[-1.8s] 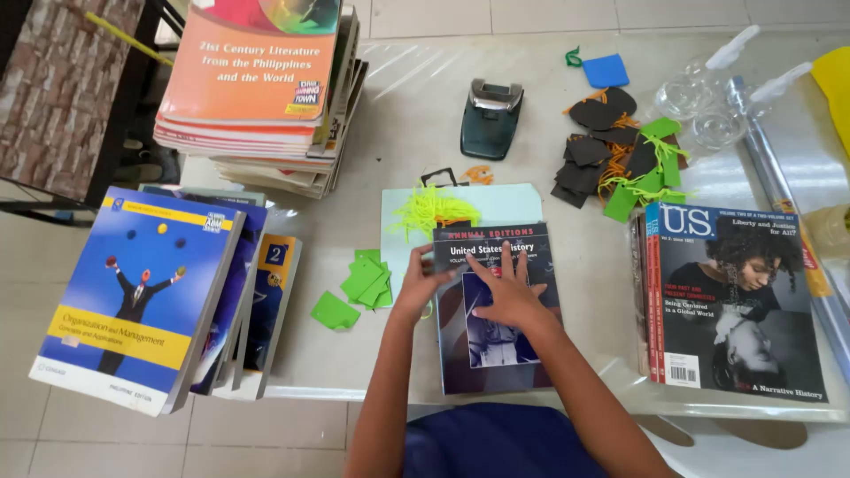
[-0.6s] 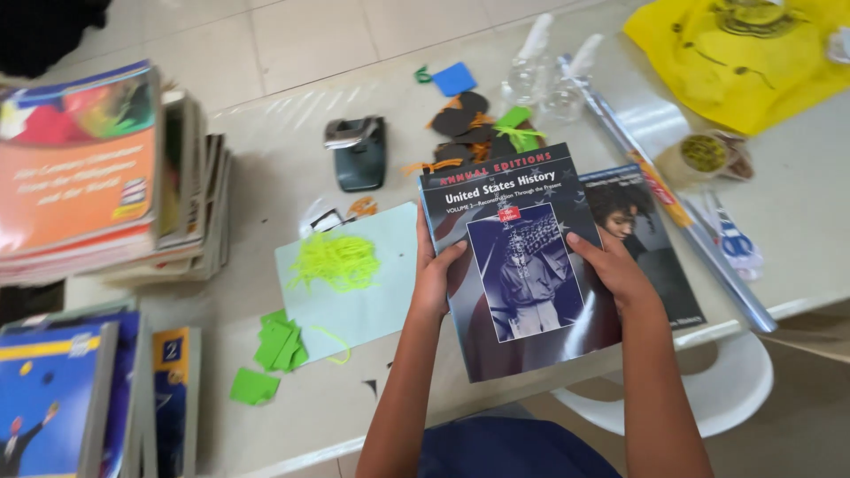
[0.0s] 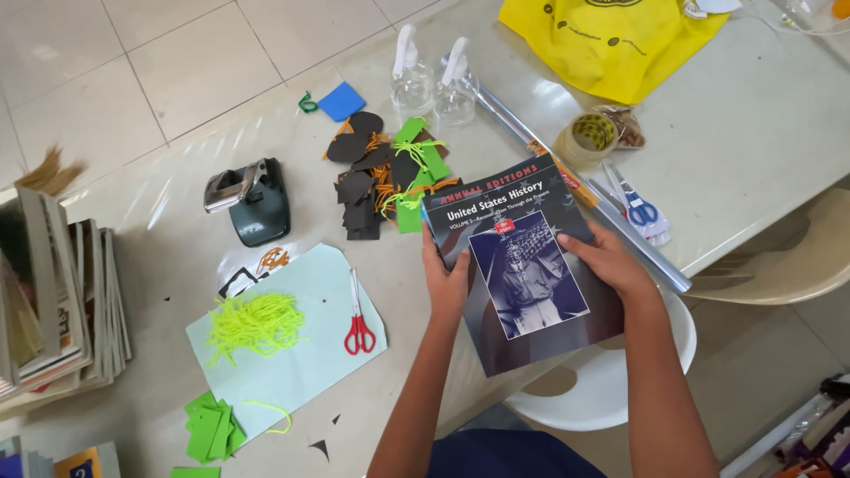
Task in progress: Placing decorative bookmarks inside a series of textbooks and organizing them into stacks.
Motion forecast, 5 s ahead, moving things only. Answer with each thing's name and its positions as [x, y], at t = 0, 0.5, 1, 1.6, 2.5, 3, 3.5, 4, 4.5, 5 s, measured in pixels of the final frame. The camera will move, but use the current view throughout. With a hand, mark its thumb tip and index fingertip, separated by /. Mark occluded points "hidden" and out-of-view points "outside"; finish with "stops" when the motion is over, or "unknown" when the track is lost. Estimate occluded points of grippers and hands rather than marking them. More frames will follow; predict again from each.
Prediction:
blue and yellow Organization and Management textbook: outside outside outside outside outside outside outside outside outside [242, 403]
left hand: [464, 253]/[422, 222] [464, 252]/[430, 235] [468, 246]/[435, 229] [417, 257]/[376, 241] [117, 429]/outside outside outside outside outside [157, 438]/[137, 433]
right hand: [562, 238]/[558, 226] [553, 236]/[574, 205] [562, 228]/[580, 208] [463, 231]/[485, 192] [92, 460]/[58, 368] outside outside outside/[28, 474] outside/[113, 474] [247, 386]/[265, 366]

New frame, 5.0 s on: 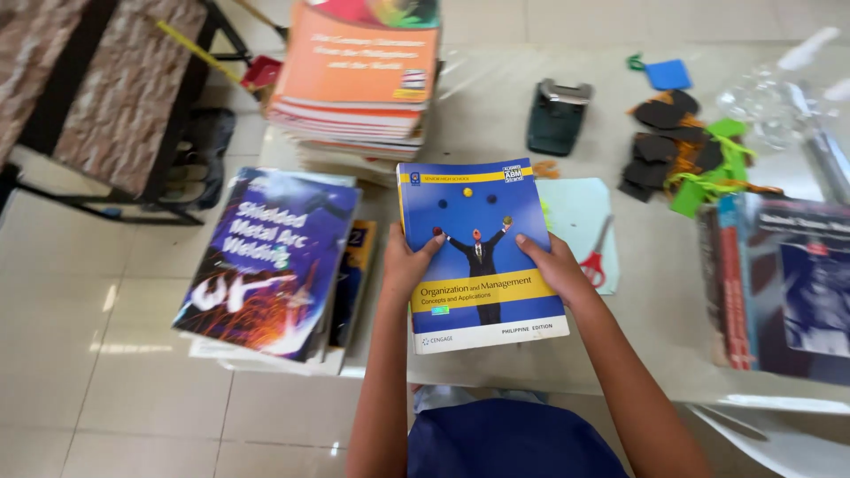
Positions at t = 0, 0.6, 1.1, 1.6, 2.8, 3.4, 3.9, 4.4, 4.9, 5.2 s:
blue and yellow Organization and Management textbook: [481, 255] [578, 275] [582, 274] [581, 274] [581, 274] [581, 274] [581, 274] [561, 274] [536, 272] [527, 271]
black bookmark with orange yarn: [643, 177] [643, 177] [643, 177] [637, 168] [639, 161] [637, 204] [651, 222] [643, 198] [542, 214] [524, 215]
left hand: [441, 236]/[418, 227] [547, 258]/[516, 235] [573, 254]/[531, 214] [638, 163]/[628, 141] [626, 153]/[621, 153] [624, 195]/[622, 199] [631, 252]/[602, 209] [601, 231]/[596, 194] [439, 244]/[433, 219] [435, 247]/[435, 223]
right hand: [519, 238]/[519, 235] [617, 264]/[615, 267] [620, 252]/[646, 220] [644, 188]/[662, 159] [667, 141]/[678, 134] [668, 199]/[680, 182] [674, 223]/[674, 211] [664, 200]/[664, 191] [554, 215]/[552, 203] [535, 217]/[532, 206]

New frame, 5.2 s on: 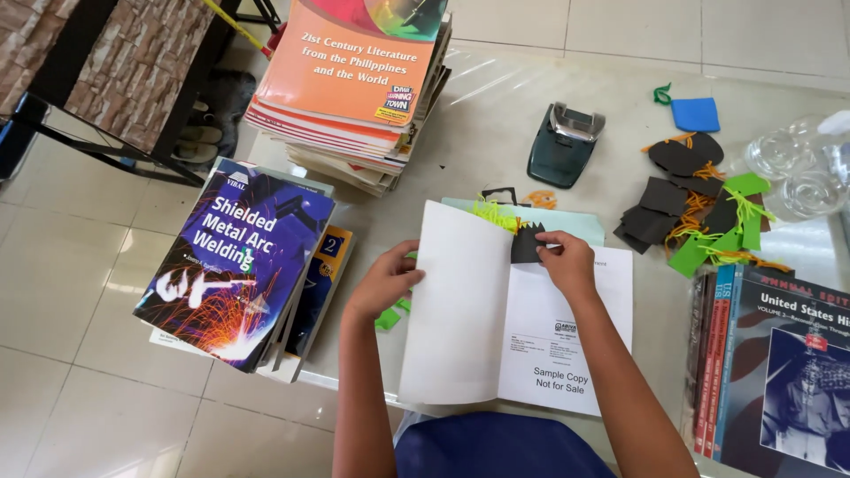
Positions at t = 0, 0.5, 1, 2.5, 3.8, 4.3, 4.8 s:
blue and yellow Organization and Management textbook: [518, 312] [546, 318] [568, 319] [569, 312] [765, 360] [752, 371] [748, 361]
left hand: [421, 275]/[427, 246] [529, 275]/[533, 257] [548, 288]/[536, 253] [561, 317]/[534, 248] [765, 335]/[745, 302] [757, 341]/[736, 295] [758, 331]/[734, 289]
right hand: [539, 251]/[538, 238] [553, 252]/[554, 242] [633, 235]/[622, 242] [583, 292]/[620, 269] outside outside outside

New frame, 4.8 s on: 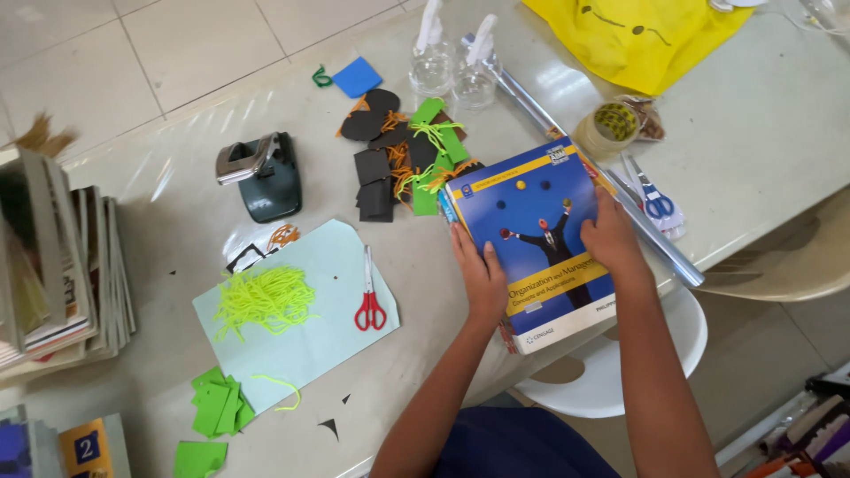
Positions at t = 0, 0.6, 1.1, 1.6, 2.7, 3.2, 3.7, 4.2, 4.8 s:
purple Shielded Metal Arc Welding textbook: outside outside outside outside outside [173, 420] [307, 353] [358, 319] [367, 324]
left hand: [487, 244]/[455, 222] [458, 247]/[422, 227] [312, 284]/[247, 271] [100, 411]/outside outside [120, 457]/[92, 468] [266, 369]/[239, 373] [331, 350]/[309, 346] [357, 268]/[340, 269]
right hand: [583, 225]/[594, 188] [547, 222]/[564, 179] [310, 297]/[306, 229] [121, 426]/[85, 351] [84, 445]/[110, 378] [228, 356]/[234, 312] [350, 307]/[357, 266] [394, 287]/[396, 244] [396, 233]/[401, 210]

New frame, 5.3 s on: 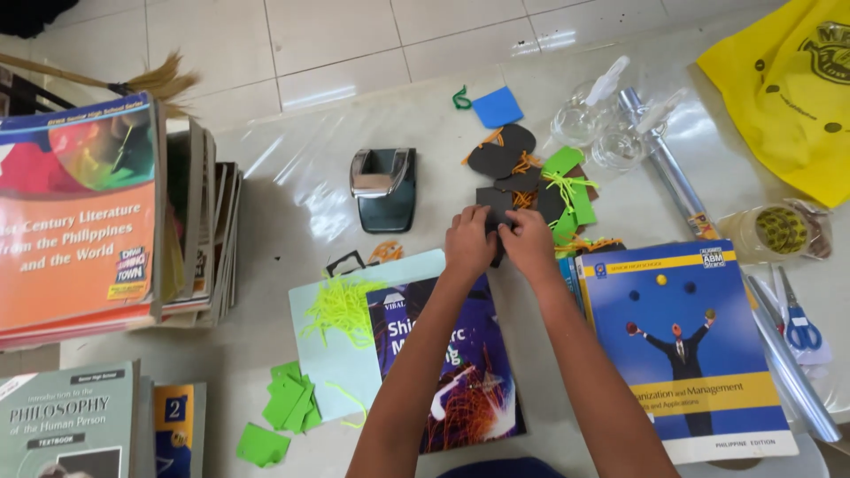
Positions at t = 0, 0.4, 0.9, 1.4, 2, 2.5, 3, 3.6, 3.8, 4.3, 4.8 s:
purple Shielded Metal Arc Welding textbook: [444, 361] [444, 361] [444, 361] [444, 361] [444, 361] [444, 361] [444, 361] [444, 361] [444, 361] [444, 361] [426, 364]
black bookmark with orange yarn: [494, 231] [494, 239] [473, 277] [488, 321] [487, 330] [484, 337] [481, 343] [501, 306] [508, 309] [516, 299] [497, 306]
left hand: [493, 234]/[486, 210] [496, 222]/[487, 209] [455, 262]/[464, 268] [467, 295]/[472, 295] [466, 300]/[470, 308] [471, 313]/[469, 310] [469, 317]/[467, 319] [465, 293]/[459, 295] [503, 334]/[456, 291] [492, 328]/[443, 282] [491, 353]/[432, 292]
right hand: [501, 225]/[510, 210] [502, 230]/[501, 220] [484, 273]/[500, 253] [489, 308]/[495, 287] [498, 311]/[500, 308] [492, 324]/[494, 302] [479, 325]/[476, 319] [502, 313]/[509, 280] [510, 307]/[518, 281] [519, 297]/[525, 288] [502, 307]/[504, 292]

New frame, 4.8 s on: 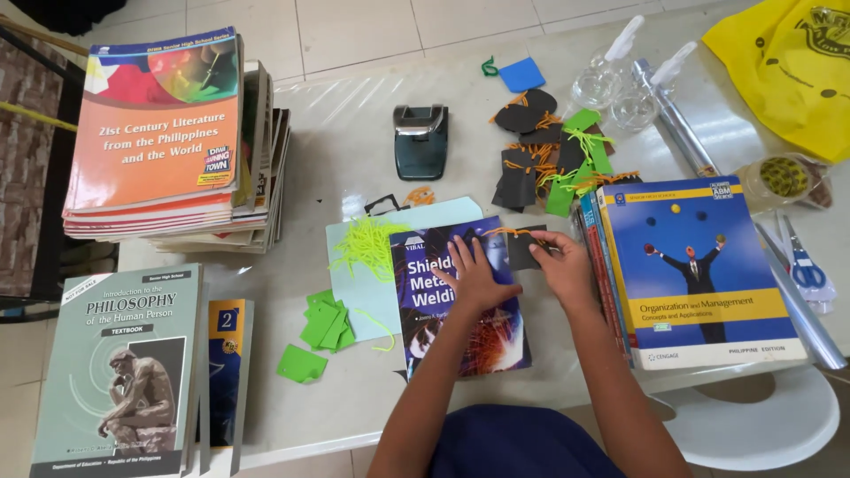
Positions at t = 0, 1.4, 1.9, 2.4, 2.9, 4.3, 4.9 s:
purple Shielded Metal Arc Welding textbook: [460, 300] [406, 306] [396, 309] [392, 313] [435, 305] [453, 301] [453, 304]
black bookmark with orange yarn: [526, 248] [403, 206] [419, 237] [403, 247] hidden hidden hidden
left hand: [519, 293]/[464, 239] [378, 284]/[376, 270] [319, 293]/[309, 272] [313, 299]/[305, 280] [373, 274]/[390, 265] [448, 301]/[414, 254] [453, 302]/[388, 268]
right hand: [532, 247]/[533, 234] [407, 221]/[433, 182] [424, 246]/[440, 209] [405, 257]/[416, 220] [430, 243]/[434, 229] [437, 281]/[434, 257] [454, 284]/[484, 251]

